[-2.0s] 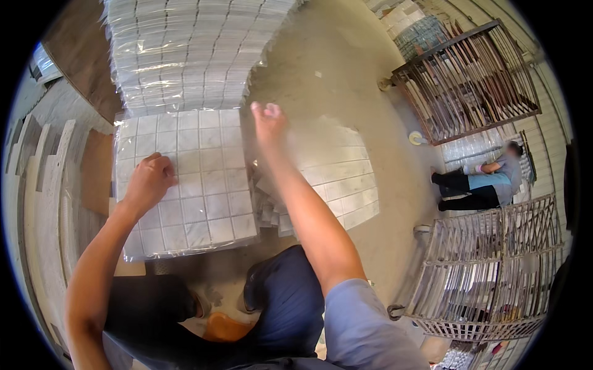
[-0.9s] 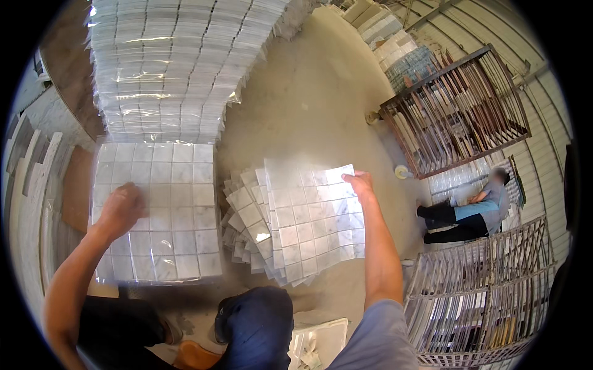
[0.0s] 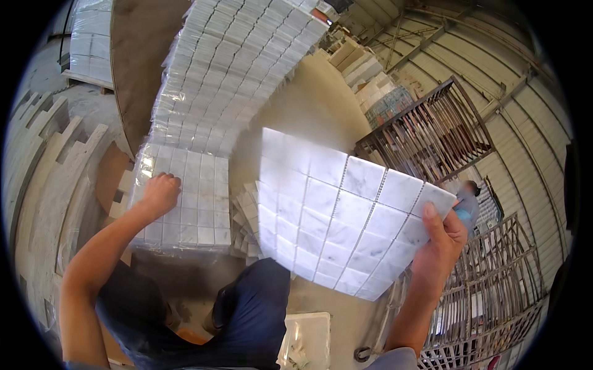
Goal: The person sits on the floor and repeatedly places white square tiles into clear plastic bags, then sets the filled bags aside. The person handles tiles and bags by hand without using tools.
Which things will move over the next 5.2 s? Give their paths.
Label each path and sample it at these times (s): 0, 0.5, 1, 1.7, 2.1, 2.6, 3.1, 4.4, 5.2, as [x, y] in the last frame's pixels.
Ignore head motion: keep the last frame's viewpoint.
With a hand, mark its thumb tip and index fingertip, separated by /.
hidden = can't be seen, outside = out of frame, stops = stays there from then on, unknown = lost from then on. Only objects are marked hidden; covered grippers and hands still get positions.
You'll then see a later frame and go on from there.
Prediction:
white marble mosaic tile sheet: [335, 216] [248, 193] [194, 194] [179, 200] [181, 197] [181, 196] stops
clear plastic sheet: hidden hidden hidden hidden hidden hidden hidden [296, 349] [242, 277]
left hand: [178, 197]/[178, 188] [192, 261]/[199, 253] [160, 223]/[162, 227] [146, 220]/[145, 223] [137, 210]/[126, 199] [134, 214]/[124, 201] [132, 210]/[121, 198] [124, 196]/[111, 185] [225, 238]/[231, 209]
right hand: [429, 205]/[425, 194] [344, 149]/[338, 142] [248, 146]/[249, 147] [242, 164]/[243, 166] [222, 212]/[231, 210] [211, 212]/[228, 211] [301, 247]/[301, 238] [317, 357]/[312, 357] [297, 265]/[270, 291]

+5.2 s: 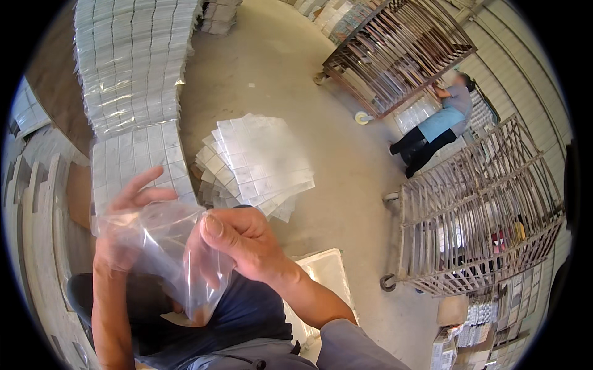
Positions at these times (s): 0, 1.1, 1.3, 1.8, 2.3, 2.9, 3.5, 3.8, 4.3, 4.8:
clear plastic sheet: [171, 248] [149, 247] [158, 246] [143, 220] [144, 203] [139, 182] stops
left hand: [141, 208]/[158, 172] [111, 242]/[122, 228] [111, 252]/[120, 240] [91, 207]/[97, 212] [98, 195]/[97, 197] [93, 163]/[93, 167] [86, 154]/[83, 158] [124, 173]/[121, 171] [125, 178]/[121, 177] [125, 181]/[120, 180]
right hand: [216, 217]/[203, 259] [189, 219]/[182, 184] [198, 216]/[195, 202] [194, 200]/[193, 194] [186, 166]/[187, 166] [179, 127]/[182, 127] [173, 125]/[180, 124] [171, 125]/[179, 126] [272, 120]/[281, 118] [287, 124]/[294, 122]

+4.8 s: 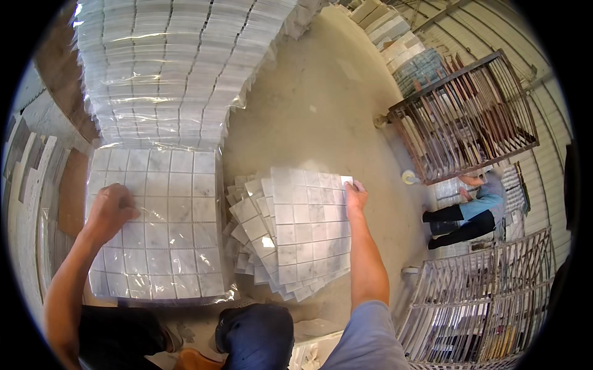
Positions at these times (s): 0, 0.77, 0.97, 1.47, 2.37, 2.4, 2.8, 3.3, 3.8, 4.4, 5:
white marble mosaic tile sheet: [311, 224] [345, 254] [384, 347] outside [141, 245] [142, 242] [146, 219] [142, 233] [153, 216] stops
left hand: [130, 215]/[124, 210] [134, 203]/[136, 202] [130, 208]/[133, 204] [196, 356]/[207, 309] [111, 264]/[120, 268] [110, 262]/[118, 266] [112, 252]/[117, 251] [100, 261]/[95, 257] [104, 252]/[93, 238] [99, 250]/[89, 232] [94, 237]/[86, 220]
right hand: [344, 181]/[352, 179] [404, 211]/[401, 204] [474, 274]/[474, 256] unknown

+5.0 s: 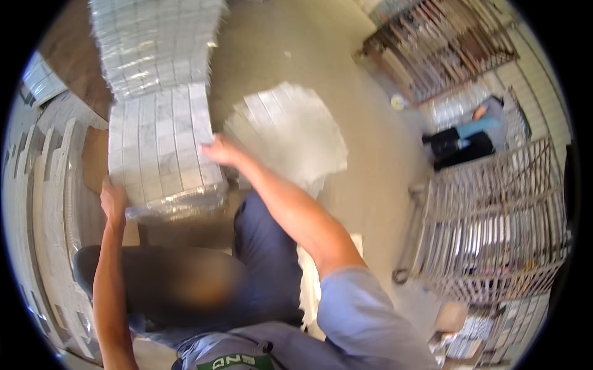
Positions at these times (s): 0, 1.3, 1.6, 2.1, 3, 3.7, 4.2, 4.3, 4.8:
clear plastic sheet: hidden [307, 287] [314, 278] [329, 277] [351, 271] [331, 260] [248, 257] [217, 248] [155, 237]
left hand: [115, 183]/[107, 175] [104, 179]/[103, 181] [97, 172]/[90, 163] [330, 279]/[323, 264] [312, 283]/[310, 281] [327, 249]/[341, 238] [190, 288]/[252, 291] [140, 271]/[184, 272] [101, 235]/[111, 227]
right hand: [198, 150]/[214, 142] [320, 279]/[318, 278] [347, 284]/[346, 283] [338, 289]/[347, 283] [424, 292]/[419, 293] [342, 297]/[350, 288] [309, 234]/[315, 221] [286, 230]/[298, 221] [207, 222]/[199, 203]

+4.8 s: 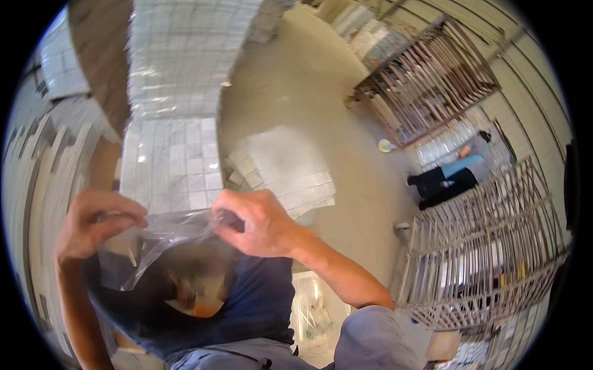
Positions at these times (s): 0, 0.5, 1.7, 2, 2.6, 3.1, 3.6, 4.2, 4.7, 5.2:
white marble mosaic tile sheet: [289, 172] [289, 172] [289, 172] [289, 172] [289, 172] [302, 185] [309, 178] [308, 151] [254, 106] [177, 154]
clear plastic sheet: [167, 242] [176, 202] [180, 176] [179, 175] [175, 175] [175, 175] [175, 175] [175, 175] [175, 175] hidden
left hand: [128, 222]/[138, 217] [124, 171]/[129, 173] [134, 140]/[134, 130] [135, 140]/[130, 132] [151, 160]/[151, 151] [151, 162]/[152, 150] [149, 163]/[151, 151] [162, 151]/[158, 140] [210, 185]/[220, 173] [149, 187]/[156, 193]
right hand: [223, 230]/[220, 212] [217, 187]/[214, 176] [224, 135]/[230, 125] [224, 137]/[228, 127] [237, 131]/[249, 130] [313, 147]/[323, 146] [317, 137]/[320, 136] [362, 116]/[361, 113] [378, 38]/[365, 40] [228, 97]/[231, 96]

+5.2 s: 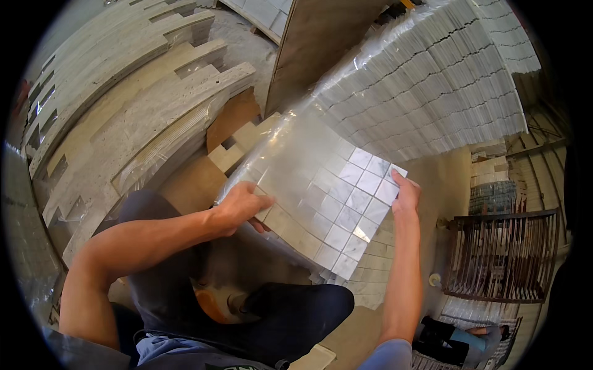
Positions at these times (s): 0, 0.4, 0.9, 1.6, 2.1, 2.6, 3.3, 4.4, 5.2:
white marble mosaic tile sheet: [324, 192] [308, 188] [303, 189] [288, 182] [309, 201] stops
clear plastic sheet: hidden hidden hidden hidden [293, 361] [293, 361] [294, 363] outside outside
left hand: [276, 198]/[274, 204] [262, 188]/[257, 193] [242, 180]/[219, 177] [236, 170]/[220, 164] [234, 161]/[218, 155] [234, 155]/[215, 152] [233, 154]/[214, 153] outside [340, 346]/[344, 343]
right hand: [393, 171]/[393, 171] [371, 168]/[371, 169] [366, 198]/[369, 198] [329, 181]/[334, 188] [381, 316]/[378, 305] [277, 357]/[283, 358] outside outside outside

